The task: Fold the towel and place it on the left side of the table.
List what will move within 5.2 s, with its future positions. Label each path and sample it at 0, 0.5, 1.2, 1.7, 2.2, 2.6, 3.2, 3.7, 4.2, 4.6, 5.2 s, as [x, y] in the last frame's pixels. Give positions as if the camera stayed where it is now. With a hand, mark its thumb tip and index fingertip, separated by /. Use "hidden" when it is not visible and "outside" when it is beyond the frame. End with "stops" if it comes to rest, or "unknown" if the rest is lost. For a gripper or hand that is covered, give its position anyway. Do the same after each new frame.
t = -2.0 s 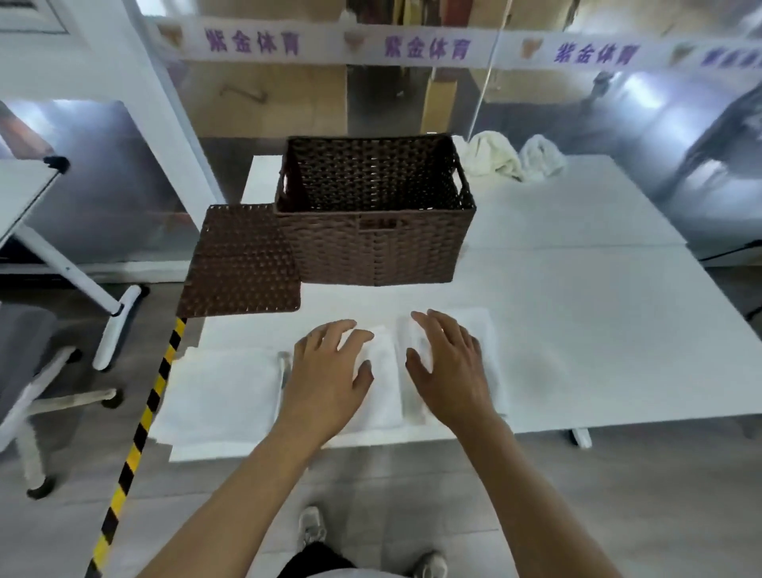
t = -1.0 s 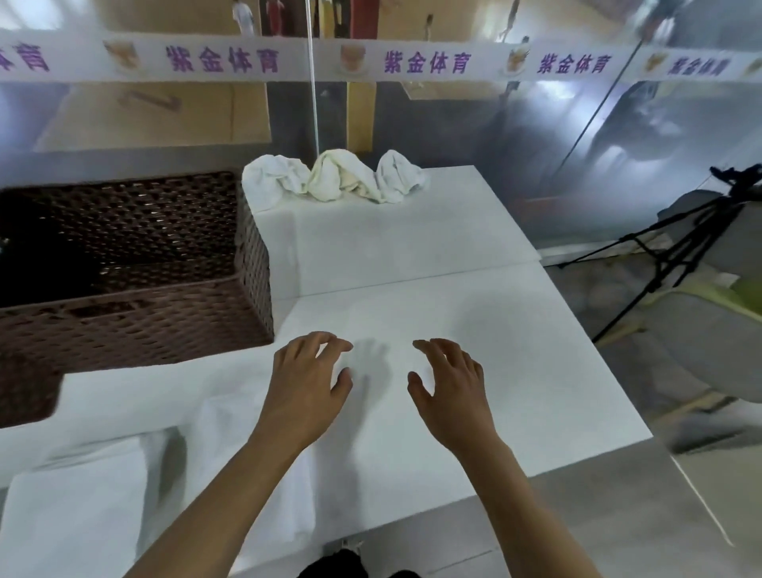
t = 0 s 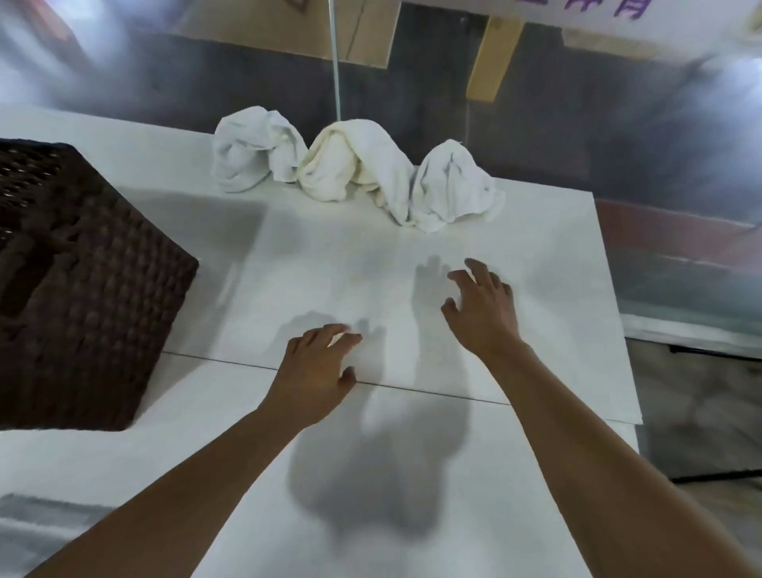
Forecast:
white towel: [452, 185] [450, 183] [469, 323] [424, 424] outside outside outside hidden [369, 532] outside outside
left hand: [349, 370]/[357, 336] [354, 392]/[356, 343] [391, 433]/[394, 383] [376, 555]/[406, 508] outside unknown
right hand: [451, 304]/[453, 278] [463, 245]/[467, 210] [443, 437]/[435, 418] outside/[392, 573] outside outside outside unknown

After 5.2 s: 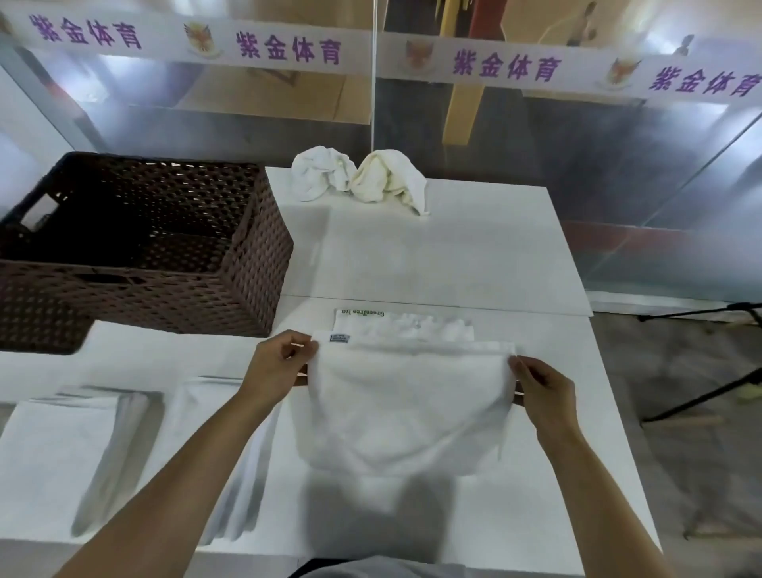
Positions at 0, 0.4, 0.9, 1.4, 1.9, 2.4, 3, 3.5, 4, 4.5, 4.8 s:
white towel: [407, 396] [412, 370] [408, 376] [404, 383] [405, 435] [415, 459] [412, 425] [406, 424] [411, 441] [410, 448] [411, 462]
left hand: [315, 345]/[315, 348] [335, 306]/[334, 307] [343, 372]/[333, 361] [320, 442]/[316, 443] [308, 504]/[302, 498] [330, 545]/[333, 514] [336, 396]/[326, 394] [404, 480]/[404, 451] [388, 453]/[387, 425] [409, 553]/[404, 501] [388, 577]/[400, 528]
right hand: [513, 363]/[506, 364] [493, 325]/[490, 327] [486, 377]/[486, 372] [484, 457]/[483, 466] [494, 520]/[501, 518] [525, 489]/[522, 477] [492, 385]/[496, 381] [447, 430]/[443, 412] [430, 489]/[431, 467] [431, 491]/[428, 477] [435, 491]/[439, 505]

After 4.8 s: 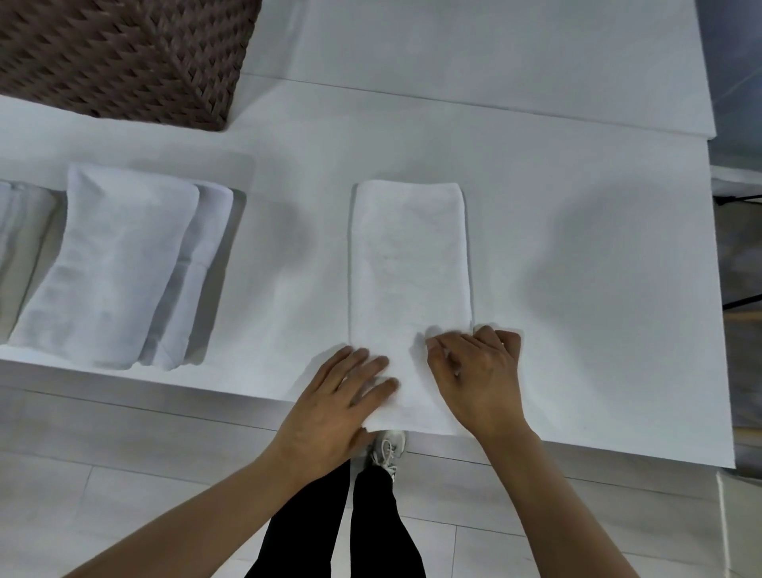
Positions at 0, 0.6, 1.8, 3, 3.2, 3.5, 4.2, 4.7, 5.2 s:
white towel: [411, 304] [396, 310] [395, 296] [298, 323] [201, 320] [46, 330] outside outside outside
left hand: [368, 428]/[388, 379] [351, 296]/[354, 312] [345, 299]/[330, 290] [149, 377]/[126, 351] outside outside outside outside outside
right hand: [440, 339]/[442, 357] [471, 347]/[445, 343] [438, 286]/[450, 296] [334, 319]/[359, 363] [174, 306]/[195, 336] outside outside outside outside

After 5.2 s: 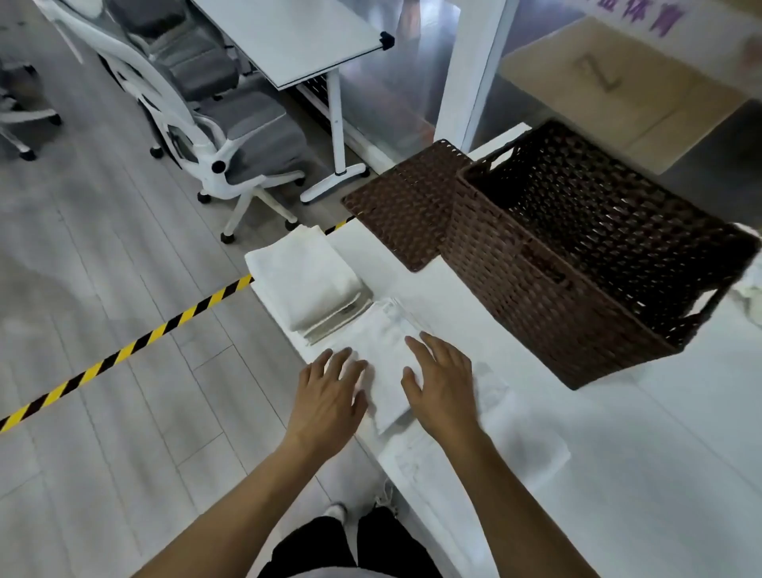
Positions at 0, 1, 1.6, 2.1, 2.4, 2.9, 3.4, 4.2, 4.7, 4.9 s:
left hand: [362, 393]/[360, 367] outside outside outside outside [727, 455]/[737, 423] [724, 450]/[731, 418] outside outside outside
right hand: [408, 370]/[411, 342] outside outside outside outside outside outside outside outside outside

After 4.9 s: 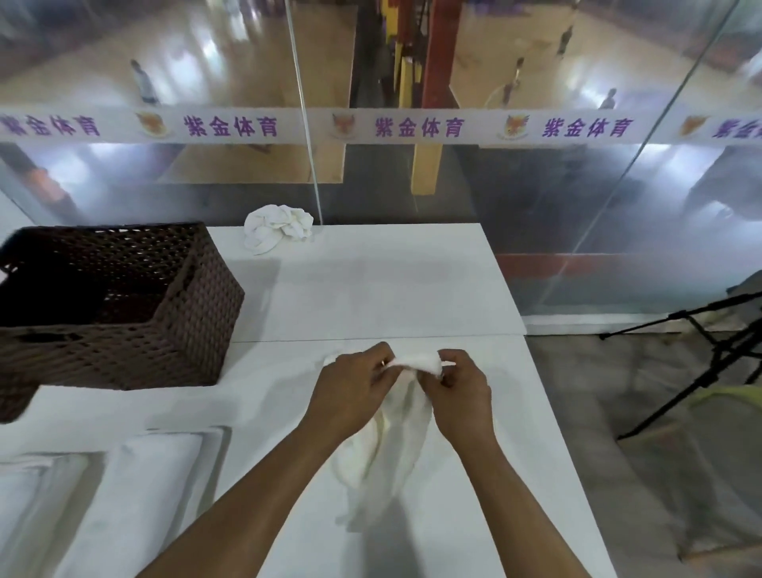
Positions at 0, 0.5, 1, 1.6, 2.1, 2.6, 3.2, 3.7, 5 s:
cream towel: [383, 429] [397, 466] [406, 433] [397, 323] [373, 156] [392, 189] [389, 423] [382, 444] [372, 383]
left hand: [399, 363]/[389, 369] [400, 373]/[401, 357] [336, 313]/[349, 326] [256, 217]/[265, 222] outside/[230, 2] [221, 159]/[233, 146] [238, 454]/[254, 471] [240, 430]/[251, 445] [297, 318]/[297, 321]
right hand: [424, 374]/[429, 364] [463, 364]/[458, 369] [481, 381]/[500, 390] [511, 234]/[504, 241] outside [562, 148]/[551, 143] [524, 434]/[520, 451] [509, 420]/[502, 431] [448, 317]/[447, 322]

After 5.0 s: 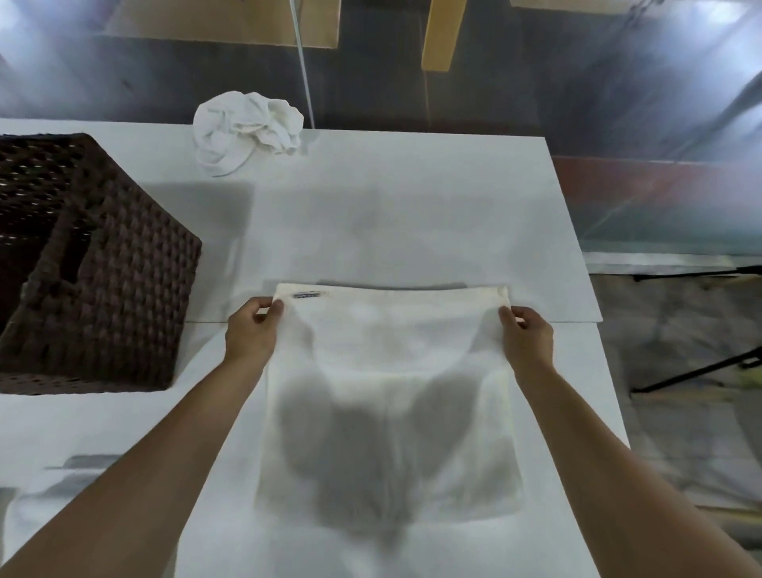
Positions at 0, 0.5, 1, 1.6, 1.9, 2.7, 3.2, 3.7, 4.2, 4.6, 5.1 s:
cream towel: [391, 403] [390, 407] [405, 466] outside [419, 566] [391, 480] [395, 486] [412, 551] [412, 561] outside outside
left hand: [280, 300]/[280, 304] [286, 448]/[273, 417] [270, 571]/outside outside outside [341, 492]/[327, 453] outside/[421, 543] outside/[380, 570] outside outside outside
right hand: [507, 308]/[502, 312] [504, 447]/[507, 425] [536, 567]/[537, 577] outside outside [491, 460]/[502, 424] [453, 507]/[468, 463] outside outside outside outside

